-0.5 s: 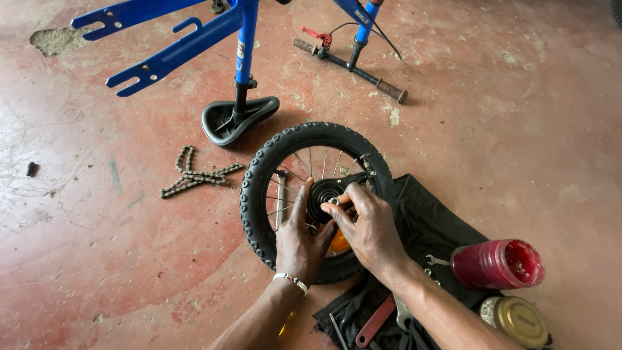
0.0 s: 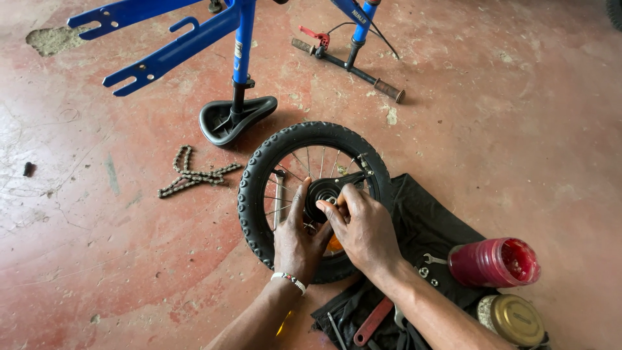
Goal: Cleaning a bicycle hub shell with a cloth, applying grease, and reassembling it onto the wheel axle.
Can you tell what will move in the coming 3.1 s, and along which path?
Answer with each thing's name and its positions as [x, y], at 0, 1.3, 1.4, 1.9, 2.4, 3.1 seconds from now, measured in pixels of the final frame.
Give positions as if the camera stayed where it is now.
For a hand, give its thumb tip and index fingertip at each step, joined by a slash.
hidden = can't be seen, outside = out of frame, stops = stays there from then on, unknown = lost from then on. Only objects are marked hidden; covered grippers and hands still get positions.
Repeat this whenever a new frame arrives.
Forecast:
long silver wrench: [279, 199] [279, 199] [279, 199] [279, 199] [279, 199] [272, 166]
left hand: [334, 220]/[310, 180] [329, 231]/[304, 180] [325, 228]/[300, 181] [240, 233]/[246, 224] [272, 234]/[264, 219] [267, 218]/[260, 204]
right hand: [319, 206]/[338, 209] [322, 223]/[340, 194] [323, 219]/[340, 232] [295, 261]/[300, 268] [303, 247]/[312, 254] [304, 204]/[309, 186]

